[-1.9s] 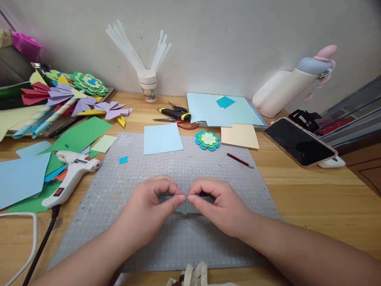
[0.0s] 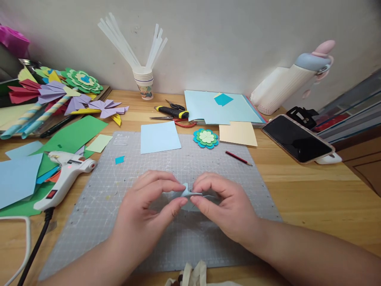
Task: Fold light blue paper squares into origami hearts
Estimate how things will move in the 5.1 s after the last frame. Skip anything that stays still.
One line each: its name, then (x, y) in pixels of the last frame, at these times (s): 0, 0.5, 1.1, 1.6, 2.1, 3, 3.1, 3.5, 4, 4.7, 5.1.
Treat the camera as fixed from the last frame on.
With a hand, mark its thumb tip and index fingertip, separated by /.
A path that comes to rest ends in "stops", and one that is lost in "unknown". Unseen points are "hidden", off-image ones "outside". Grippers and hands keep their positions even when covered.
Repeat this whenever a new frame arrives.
light blue origami heart: (188, 193) (189, 196) (189, 199) (188, 202) (181, 188) (195, 182) (195, 183) (196, 184) (195, 182) (199, 180) (198, 181)
left hand: (181, 197)/(186, 193) (181, 198)/(186, 201) (181, 202)/(186, 206) (182, 207)/(189, 213) (169, 201)/(180, 206) (191, 192)/(182, 196) (191, 192)/(180, 200) (190, 192)/(180, 201) (190, 191)/(182, 202) (196, 199)/(185, 205) (191, 198)/(181, 216)
right hand: (193, 196)/(196, 201) (191, 198)/(194, 203) (191, 201)/(193, 206) (190, 207)/(193, 212) (198, 195)/(199, 183) (191, 190)/(182, 208) (191, 190)/(181, 209) (184, 201)/(178, 208) (184, 199)/(175, 206) (187, 193)/(186, 206) (187, 195)/(184, 206)

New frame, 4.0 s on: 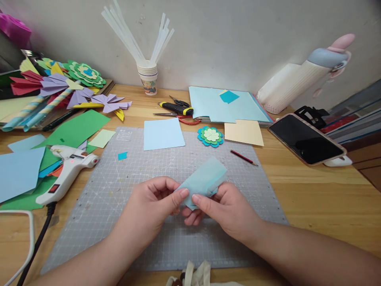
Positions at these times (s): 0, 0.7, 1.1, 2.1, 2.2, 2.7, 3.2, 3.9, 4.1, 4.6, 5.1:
light blue origami heart: (201, 181) (206, 179) (205, 180) (207, 179) (207, 180) (208, 185) (204, 183) (184, 190) (187, 191) (194, 196) (193, 203)
left hand: (196, 190)/(187, 201) (203, 199)/(190, 204) (197, 197)/(186, 215) (199, 198)/(190, 213) (199, 200)/(189, 216) (200, 201)/(197, 213) (201, 204)/(192, 218) (196, 198)/(198, 200) (189, 190)/(186, 187) (188, 191)/(183, 195) (183, 198)/(181, 205)
right hand: (189, 198)/(179, 204) (193, 192)/(191, 205) (193, 194)/(189, 206) (196, 191)/(193, 203) (195, 191)/(192, 201) (193, 196)/(195, 210) (193, 196)/(193, 206) (196, 192)/(201, 196) (199, 187)/(204, 191) (195, 192)/(198, 194) (193, 203)/(198, 210)

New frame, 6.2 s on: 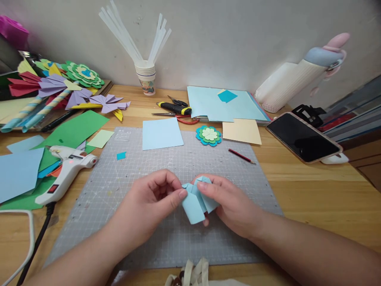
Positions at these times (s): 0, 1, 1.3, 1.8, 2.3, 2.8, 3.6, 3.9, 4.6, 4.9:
light blue origami heart: (197, 200) (184, 188) (186, 197) (181, 186) (184, 193) (186, 194) (182, 193) (184, 194) (186, 198) (185, 199)
left hand: (188, 190)/(179, 197) (193, 195)/(187, 186) (194, 201)/(185, 206) (191, 190)/(182, 198) (195, 195)/(190, 204) (195, 197)/(194, 204) (190, 193)/(183, 199) (193, 196)/(191, 202) (196, 202)/(191, 207) (195, 201)/(188, 210)
right hand: (193, 185)/(194, 199) (191, 197)/(192, 176) (194, 196)/(194, 175) (189, 187)/(192, 199) (188, 192)/(196, 199) (190, 190)/(203, 200) (191, 197)/(193, 188) (191, 191)/(198, 193) (191, 193)/(200, 197) (191, 195)/(200, 196)

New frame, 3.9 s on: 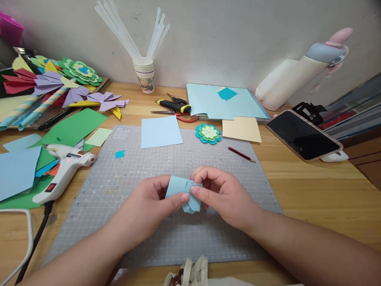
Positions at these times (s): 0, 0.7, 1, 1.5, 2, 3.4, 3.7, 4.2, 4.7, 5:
light blue origami heart: (183, 192) (185, 196) (184, 197) (183, 193) (180, 186) (178, 187) (183, 192) (183, 193) (184, 197) (193, 190)
left hand: (192, 195)/(190, 200) (195, 201)/(190, 205) (194, 199)/(187, 208) (192, 195)/(186, 203) (187, 187)/(180, 197) (188, 188)/(186, 195) (191, 193)/(180, 203) (192, 193)/(187, 201) (194, 198)/(185, 205) (171, 179)/(178, 174)
right hand: (190, 189)/(197, 191) (190, 191)/(199, 195) (190, 193)/(199, 194) (190, 190)/(198, 198) (191, 190)/(199, 202) (188, 200)/(196, 204) (191, 208)/(192, 208) (190, 198)/(202, 201) (193, 188)/(202, 208) (199, 177)/(207, 193)

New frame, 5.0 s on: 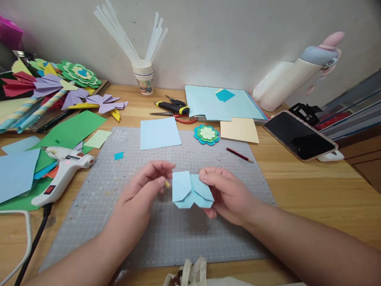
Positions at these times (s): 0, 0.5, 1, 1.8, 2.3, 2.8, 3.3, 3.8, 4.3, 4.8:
light blue origami heart: (192, 191) (179, 175) (181, 180) (193, 160) (204, 154) stops
light blue paper square: (160, 133) (160, 133) (160, 133) (160, 133) (160, 133) (166, 127) (165, 129) (180, 133) (180, 179) (180, 195)
left hand: (169, 180)/(176, 175) (184, 182)/(184, 185) (187, 187)/(186, 191) (172, 177)/(168, 173) (171, 146)/(169, 139) (173, 138)/(169, 130) (171, 134)/(167, 127) (182, 134)/(180, 132) (184, 220)/(184, 193) (168, 227)/(176, 218)
right hand: (197, 177)/(205, 193) (197, 174)/(195, 194) (194, 192)/(205, 204) (200, 157)/(204, 164) (214, 150)/(213, 141) (208, 155)/(204, 152) (205, 159)/(201, 156) (205, 152)/(202, 146) (193, 175)/(192, 159) (198, 189)/(192, 179)

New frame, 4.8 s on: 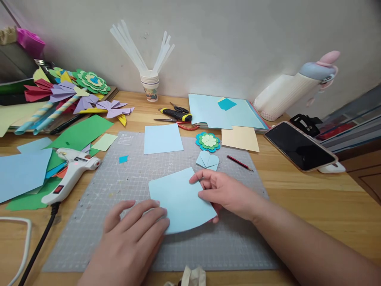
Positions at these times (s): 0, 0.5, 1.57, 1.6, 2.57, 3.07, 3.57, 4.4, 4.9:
light blue paper square: (181, 200) (186, 212) (186, 199) stops
left hand: (169, 230)/(176, 222) (170, 230)/(179, 229) (182, 238)/(193, 221) (182, 238)/(193, 221) (182, 238)/(194, 221) (181, 238)/(193, 222) (181, 236)/(193, 220) (180, 236)/(193, 220) (178, 234)/(194, 221)
right hand: (198, 195)/(193, 185) (209, 228)/(216, 238) (208, 195)/(199, 195) (207, 195)/(199, 195) (211, 193)/(204, 192) (210, 192)/(202, 192) stops

